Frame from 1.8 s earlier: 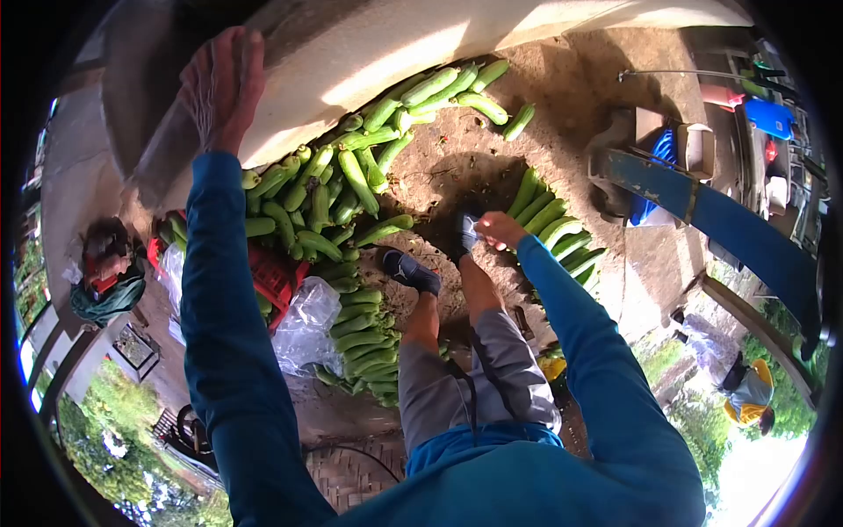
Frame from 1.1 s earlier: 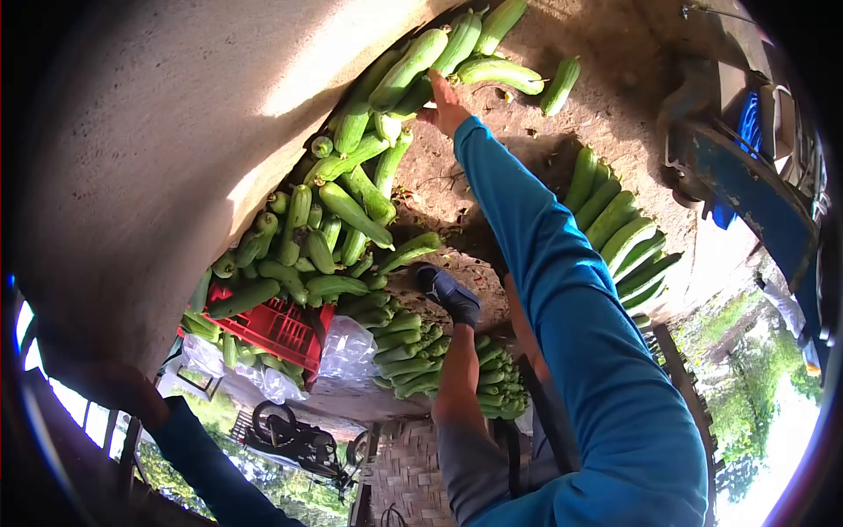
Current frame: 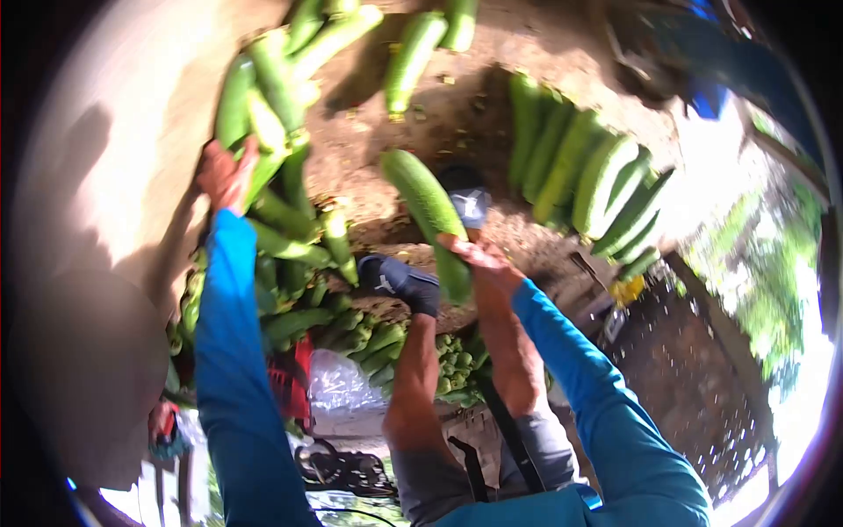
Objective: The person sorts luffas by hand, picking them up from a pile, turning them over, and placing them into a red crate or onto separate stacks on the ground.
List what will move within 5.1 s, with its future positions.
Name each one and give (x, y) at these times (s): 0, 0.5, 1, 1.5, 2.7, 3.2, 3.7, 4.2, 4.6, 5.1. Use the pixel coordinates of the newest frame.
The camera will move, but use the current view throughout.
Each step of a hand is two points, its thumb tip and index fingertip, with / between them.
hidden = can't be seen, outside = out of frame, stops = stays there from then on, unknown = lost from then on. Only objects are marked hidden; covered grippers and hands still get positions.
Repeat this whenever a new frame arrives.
large thick green luffa: (429, 217) (497, 243) (571, 336) (645, 305) (637, 222) (637, 222) hidden hidden hidden hidden
long green luffa: (234, 103) (274, 149) (450, 301) (597, 313) (627, 210) (627, 210) hidden hidden hidden hidden
pale green luffa: (265, 121) (265, 121) (265, 121) (265, 121) (265, 121) (265, 121) (265, 121) (258, 104) (295, 131) (375, 172)
light green luffa: (336, 40) (336, 40) (336, 40) (336, 40) (336, 40) (336, 40) (336, 40) (340, 37) (440, 63) (415, 156)
short green luffa: hidden hidden hidden hidden hidden (271, 88) (271, 88) (292, 93) (362, 142) (362, 142)
left hand: (252, 138)/(220, 144) (287, 177)/(286, 166) (457, 335)/(449, 326) (602, 340)/(587, 329) (528, 295)/(521, 295) (411, 312)/(407, 321) (266, 186)/(263, 185) (269, 107)/(264, 117) (309, 146)/(309, 151) (380, 190)/(379, 185)
right hand: (445, 246)/(442, 234) (502, 266)/(488, 259) (569, 355)/(549, 348) (636, 314)/(623, 314) (630, 262)/(621, 264) (492, 299)/(489, 299) (363, 124)/(374, 133) (316, 50)/(318, 62) (421, 92)/(414, 85) (409, 188)/(413, 187)

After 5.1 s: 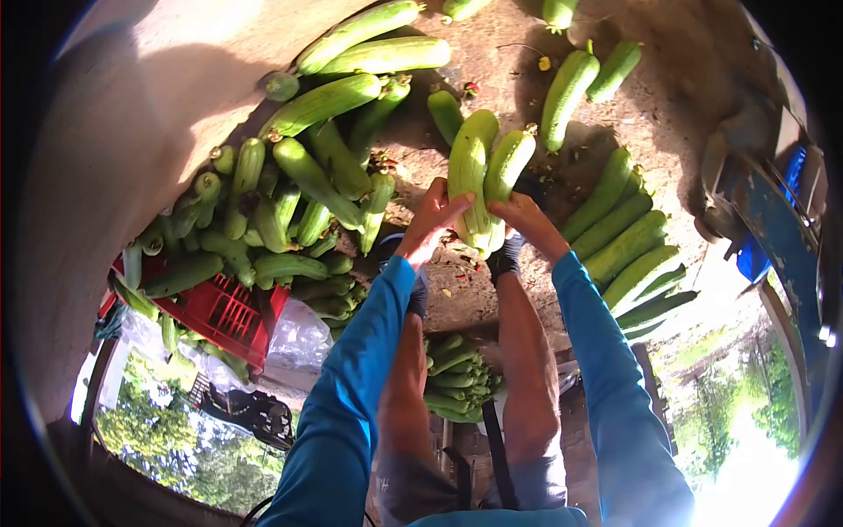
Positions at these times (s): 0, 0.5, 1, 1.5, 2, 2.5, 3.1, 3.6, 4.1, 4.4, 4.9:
pale green luffa: (470, 169) (491, 149) (487, 156) (487, 270) (433, 364) (420, 420) (422, 423) (405, 417) (381, 386) (379, 392) (371, 382)
light green luffa: (507, 171) (520, 154) (521, 162) (521, 243) (445, 338) (422, 395) (420, 408) (394, 392) (366, 359) (373, 357) (352, 348)
left hand: (471, 191)/(463, 182) (493, 185)/(474, 178) (495, 185)/(489, 176) (488, 281)/(492, 283) (428, 374)/(447, 365) (422, 432)/(426, 418) (424, 432)/(429, 424) (405, 427)/(410, 423) (392, 398)/(394, 397) (391, 402)/(392, 398) (397, 397)/(401, 387)
right hand: (491, 200)/(488, 199) (509, 173)/(519, 173) (519, 182)/(507, 181) (515, 264)/(508, 265) (435, 364)/(449, 361) (420, 426)/(432, 413) (417, 434)/(426, 422) (399, 425)/(401, 413) (376, 393)/(363, 384) (374, 390)/(365, 377) (391, 360)/(392, 350)

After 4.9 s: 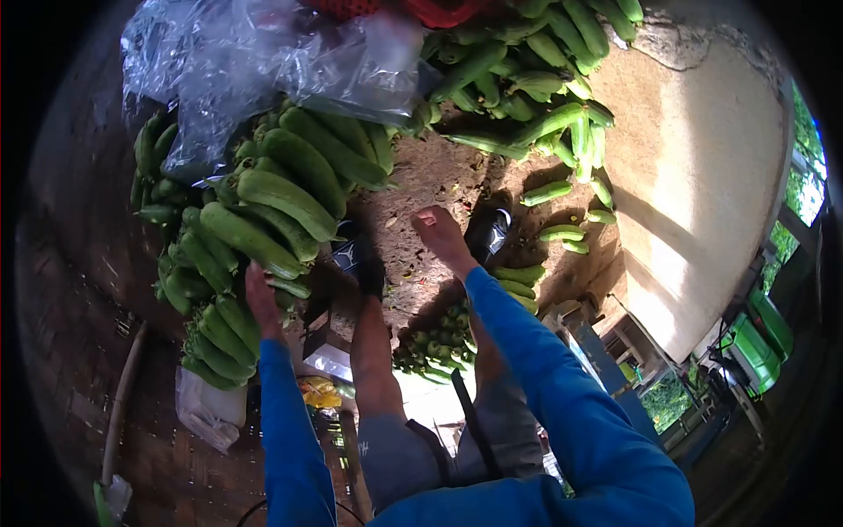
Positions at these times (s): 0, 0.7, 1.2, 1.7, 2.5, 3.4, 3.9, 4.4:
slender green luffa: hidden hidden (517, 125) (498, 167) (492, 259) (512, 335) stops
long ridged green luffa: hidden (545, 124) (561, 153) (541, 191) (528, 300) (506, 350) stops
left hand: (254, 263)/(258, 256) (486, 174)/(474, 166) (548, 151)/(519, 153) (528, 187)/(519, 194) (520, 299)/(503, 291) (513, 349)/(520, 343) (496, 256)/(494, 256) (523, 172)/(521, 165)
right hand: (413, 216)/(419, 210) (564, 131)/(549, 134) (567, 165)/(546, 164) (547, 207)/(529, 202) (530, 325)/(509, 309) (503, 353)/(490, 354) (511, 322)/(502, 328) (553, 216)/(547, 216)

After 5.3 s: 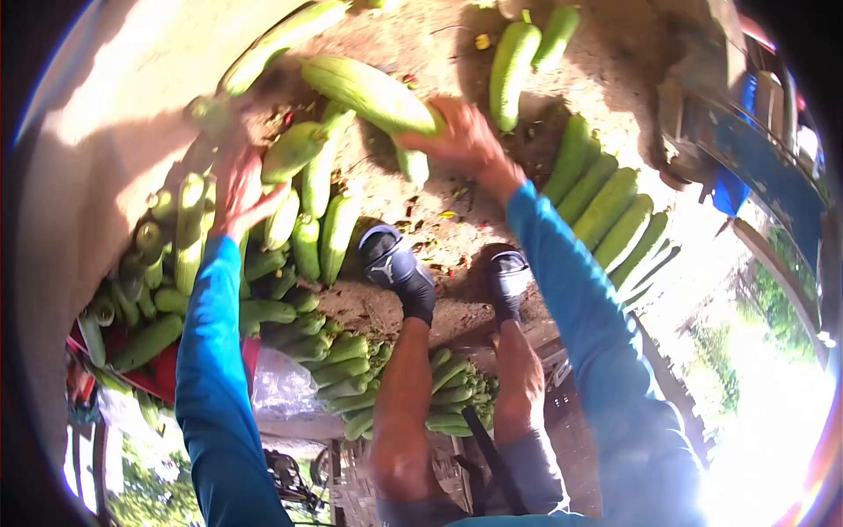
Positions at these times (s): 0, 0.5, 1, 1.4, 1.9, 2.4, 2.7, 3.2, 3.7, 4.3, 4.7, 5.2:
plump yellow-green luffa: (371, 95) (537, 152) (524, 168) (524, 168) (524, 168) (524, 168) (524, 168) (524, 168) (524, 168) (524, 168) (524, 168) hidden
thick green luffa: (292, 152) (458, 153) (569, 153) (575, 159) (546, 195) (546, 195) (546, 195) (546, 195) hidden hidden hidden hidden
curved light green luffa: (511, 72) (511, 72) (511, 72) (511, 72) (511, 67) outside outside (483, 55) (470, 95) (471, 113) (465, 121) (457, 119)
straight light green luffa: outside outside outside outside outside outside outside (450, 59) (430, 110) (437, 121) (433, 124) (430, 113)
dark green luffa: (320, 165) (320, 165) (320, 165) (320, 165) (320, 165) (320, 165) (320, 165) (322, 143) (317, 131) (356, 126) (387, 145) (391, 179)
left hand: (281, 179)/(267, 146) (464, 187)/(447, 161) (562, 182)/(548, 155) (512, 207)/(516, 188) (340, 213)/(337, 204) (299, 71)/(278, 39) (300, 82)/(281, 53) (326, 169)/(297, 151) (324, 146)/(293, 142) (367, 146)/(337, 143) (392, 142)/(391, 132) (397, 195)/(385, 163)
right hand: (405, 147)/(426, 103) (522, 165)/(527, 174) (572, 211)/(563, 202) (560, 183)/(573, 172) (500, 89)/(528, 90) outside outside (508, 65)/(476, 60) (493, 89)/(462, 112) (490, 118)/(460, 126) (480, 135)/(452, 137) (479, 143)/(461, 141)

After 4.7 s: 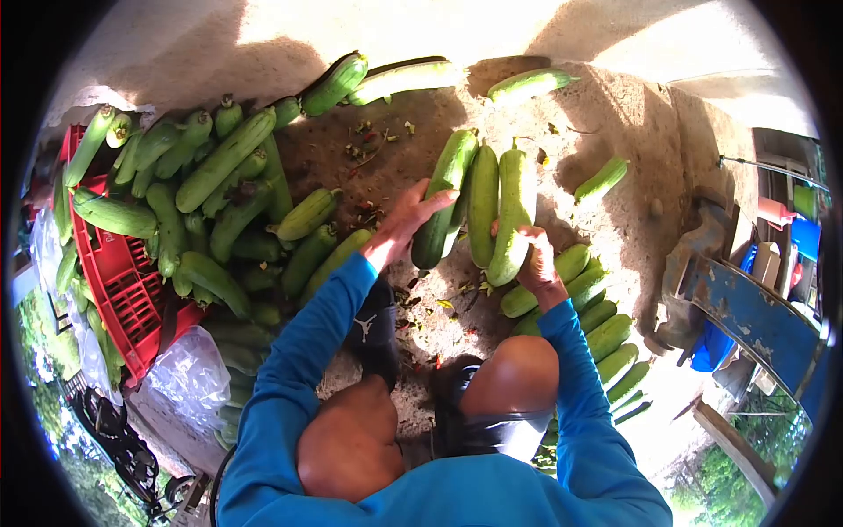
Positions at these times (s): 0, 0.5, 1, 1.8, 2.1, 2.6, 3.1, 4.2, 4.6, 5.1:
curved light green luffa: (512, 215) (500, 216) (508, 184) (497, 192) (496, 193) (500, 186) (228, 354) (213, 403) hidden hidden
straight light green luffa: (483, 207) (485, 198) (486, 190) hidden hidden (483, 206) hidden hidden hidden hidden
dark green luffa: (444, 198) (435, 225) (232, 426) (233, 425) (227, 432) stops
plump green luffa: hidden hidden (213, 282) (213, 282) (213, 282) (213, 282) (213, 282) (213, 282) (213, 282) (270, 254)
left hand: (455, 192)/(451, 191) (436, 237)/(435, 211) (223, 429)/(227, 412) (234, 422)/(240, 433) (228, 415)/(206, 423) (215, 365)/(204, 360) (174, 421)/(185, 423) (192, 395)/(189, 394) (227, 287)/(215, 287) (216, 287)/(201, 272)
right hand: (523, 226)/(495, 223) (513, 241)/(496, 236) (502, 194)/(491, 187) (484, 210)/(488, 199) (483, 209)/(483, 196) (492, 208)/(491, 202) (236, 393)/(237, 356) (230, 411)/(215, 386) (211, 297)/(219, 280) (235, 272)/(242, 262)

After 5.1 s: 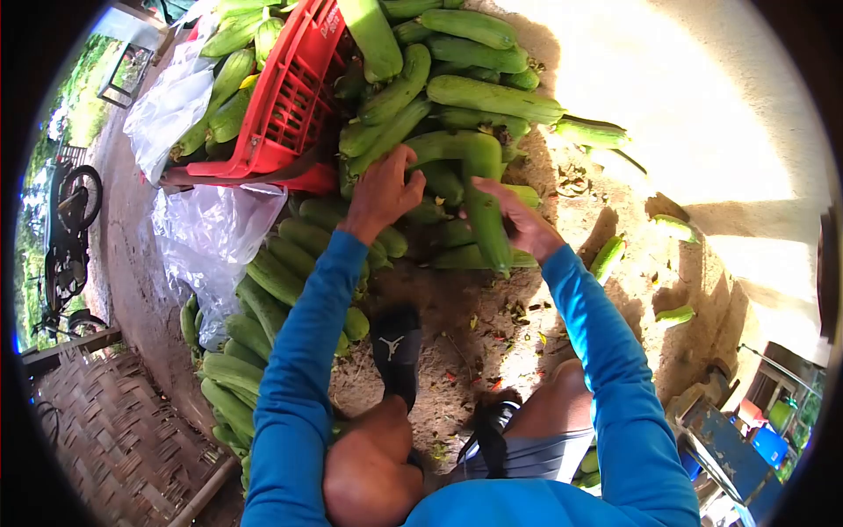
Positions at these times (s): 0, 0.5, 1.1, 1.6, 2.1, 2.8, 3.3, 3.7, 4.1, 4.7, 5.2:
plump green luffa: (486, 200) (551, 228) (498, 242) (358, 291) (338, 314) (233, 410) (229, 373) (219, 381) (224, 389) stops
medium green luffa: hidden (475, 184) (460, 238) (283, 335) (247, 343) (251, 350) (251, 350) (251, 350) (251, 350) (251, 350) hidden
left hand: (422, 178)/(411, 153) (457, 205)/(442, 174) (463, 253)/(450, 234) (271, 338)/(279, 309) (250, 341)/(232, 351) (223, 406)/(238, 388) (242, 369)/(209, 372) (254, 387)/(222, 388) (257, 432)/(253, 428) (256, 390)/(236, 393) (302, 505)/(305, 495)
right hand: (482, 187)/(466, 183) (571, 193)/(525, 207) (508, 214)/(481, 219) (349, 285)/(335, 299) (317, 308)/(326, 309) (268, 339)/(263, 356) (340, 315)/(346, 317) (357, 313)/(362, 316) (363, 280)/(365, 282) (371, 279)/(371, 282) (376, 280)/(379, 283)

